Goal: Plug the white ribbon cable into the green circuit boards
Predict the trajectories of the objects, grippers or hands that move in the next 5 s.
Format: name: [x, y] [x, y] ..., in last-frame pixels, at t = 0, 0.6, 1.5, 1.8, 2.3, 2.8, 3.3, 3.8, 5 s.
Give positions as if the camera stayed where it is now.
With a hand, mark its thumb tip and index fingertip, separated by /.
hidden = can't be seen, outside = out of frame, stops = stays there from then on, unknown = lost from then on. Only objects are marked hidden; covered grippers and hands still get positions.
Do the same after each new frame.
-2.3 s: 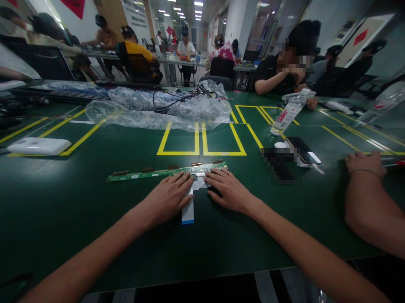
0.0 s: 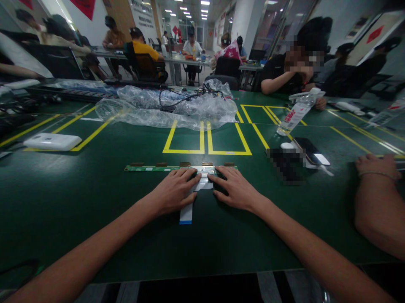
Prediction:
long green circuit board: [181, 168] [179, 170] [69, 172] [69, 172] [69, 172] [160, 165] [184, 170] stops
white ribbon cable with blue tip: [188, 199] [189, 200] [128, 157] [197, 195] [192, 197] [193, 197] [193, 201] [194, 200] [196, 198]
left hand: [197, 194]/[201, 176] [195, 191]/[204, 177] [135, 149]/[135, 144] [196, 184]/[203, 171] [158, 157]/[152, 148] [183, 179]/[178, 164] [198, 196]/[205, 178] [200, 197]/[206, 178] [202, 191]/[206, 174]
right hand: [215, 192]/[208, 175] [213, 190]/[207, 174] [218, 186]/[211, 174] [220, 183]/[209, 174] [214, 189]/[204, 178] [214, 191]/[206, 178] [213, 193]/[206, 179] [216, 188]/[209, 177] [217, 186]/[209, 174]

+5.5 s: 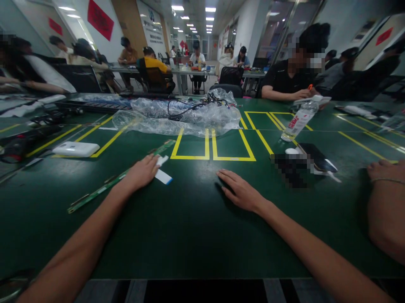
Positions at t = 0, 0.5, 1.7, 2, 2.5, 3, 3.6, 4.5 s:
long green circuit board: [125, 174] [91, 179] [97, 178] [164, 171] [185, 175] stops
white ribbon cable with blue tip: [158, 172] [137, 164] [200, 198] [201, 200] [200, 202] stops
left hand: [161, 166]/[161, 158] [136, 156]/[129, 153] [145, 159]/[134, 156] [191, 183]/[189, 168] [204, 199]/[209, 183] [202, 198]/[208, 182] [201, 195]/[207, 181] [199, 191]/[206, 179]
right hand: [223, 189]/[215, 173] [223, 190]/[215, 180] [220, 195]/[210, 183] [219, 195]/[210, 183] [216, 199]/[209, 184] [217, 195]/[211, 179] stops

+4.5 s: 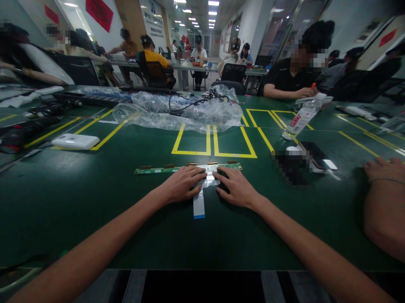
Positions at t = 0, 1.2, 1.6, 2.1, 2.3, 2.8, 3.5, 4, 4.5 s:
long green circuit board: [188, 169] [92, 168] [92, 168] [92, 168] [92, 168] [132, 168] [187, 171] stops
white ribbon cable with blue tip: [199, 195] [162, 162] [207, 198] [208, 197] [208, 197] [208, 198] [206, 200] stops
left hand: [201, 186]/[208, 174] [163, 158]/[164, 150] [206, 183]/[211, 176] [145, 152]/[128, 153] [149, 151]/[136, 149] [167, 161]/[156, 156] [204, 194]/[209, 175] stops
right hand: [217, 190]/[213, 173] [224, 183]/[217, 174] [220, 191]/[210, 178] stops

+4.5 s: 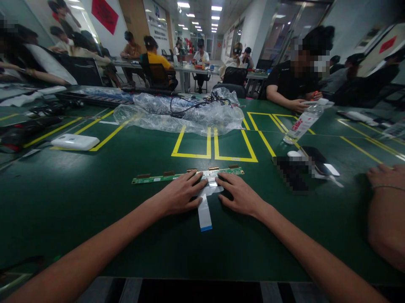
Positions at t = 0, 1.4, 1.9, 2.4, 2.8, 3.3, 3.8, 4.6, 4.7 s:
long green circuit board: [188, 176] [113, 167] [101, 167] [100, 166] [100, 166] [112, 164] [190, 173] stops
white ribbon cable with blue tip: [203, 204] [150, 157] [145, 155] [190, 183] [201, 202] [201, 204] [200, 206] [192, 206] [191, 206]
left hand: [202, 199]/[208, 181] [149, 154]/[145, 147] [143, 152]/[126, 147] [184, 179]/[196, 170] [189, 178]/[197, 170] [148, 156]/[133, 153] [199, 196]/[201, 178] [201, 200]/[207, 183] [200, 199]/[207, 183]
right hand: [220, 197]/[215, 179] [224, 190]/[218, 176] [224, 192]/[217, 179] [224, 190]/[215, 178] [220, 198]/[210, 182] [222, 195]/[214, 182] [219, 198]/[213, 182] stops

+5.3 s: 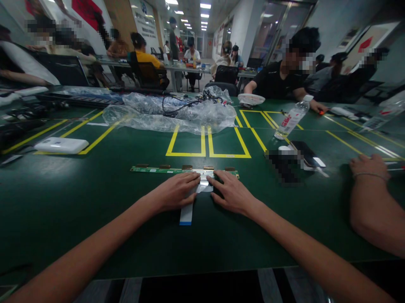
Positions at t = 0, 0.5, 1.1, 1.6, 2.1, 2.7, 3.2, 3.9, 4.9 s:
long green circuit board: [184, 172] [178, 171] [79, 173] [78, 172] [78, 172] [78, 172] [121, 172] [180, 172] [179, 171]
white ribbon cable with blue tip: [188, 201] [187, 200] [129, 163] [134, 163] [137, 165] [188, 191] [192, 193] [195, 203] [191, 197]
left hand: [197, 195]/[202, 180] [197, 187]/[202, 174] [130, 154]/[120, 150] [135, 155]/[127, 152] [139, 158]/[135, 153] [193, 183]/[199, 172] unknown
right hand: [212, 195]/[207, 177] [211, 194]/[205, 173] [215, 189]/[209, 173] [215, 187]/[210, 173] [215, 187]/[210, 174] [211, 191]/[205, 173] [211, 193]/[206, 175] [211, 195]/[205, 180] [210, 191]/[205, 176]

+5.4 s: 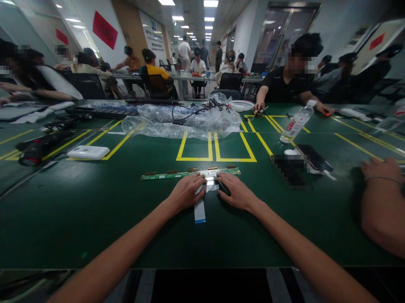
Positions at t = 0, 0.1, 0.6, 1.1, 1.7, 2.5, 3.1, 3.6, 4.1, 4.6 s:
long green circuit board: [191, 174] [191, 175] [191, 173] [191, 174] [191, 174] [103, 181] [103, 179] [103, 179] [103, 181] [192, 174]
white ribbon cable with blue tip: [199, 199] [199, 200] [200, 199] [199, 198] [199, 198] [141, 167] [203, 199] [204, 201] stops
left hand: [205, 189]/[207, 181] [205, 189]/[207, 182] [205, 188]/[209, 179] [204, 187]/[207, 181] [204, 187]/[206, 180] [144, 162]/[142, 159] [202, 193]/[212, 182] [146, 162]/[132, 160] [145, 160]/[126, 160] [204, 192]/[204, 176]

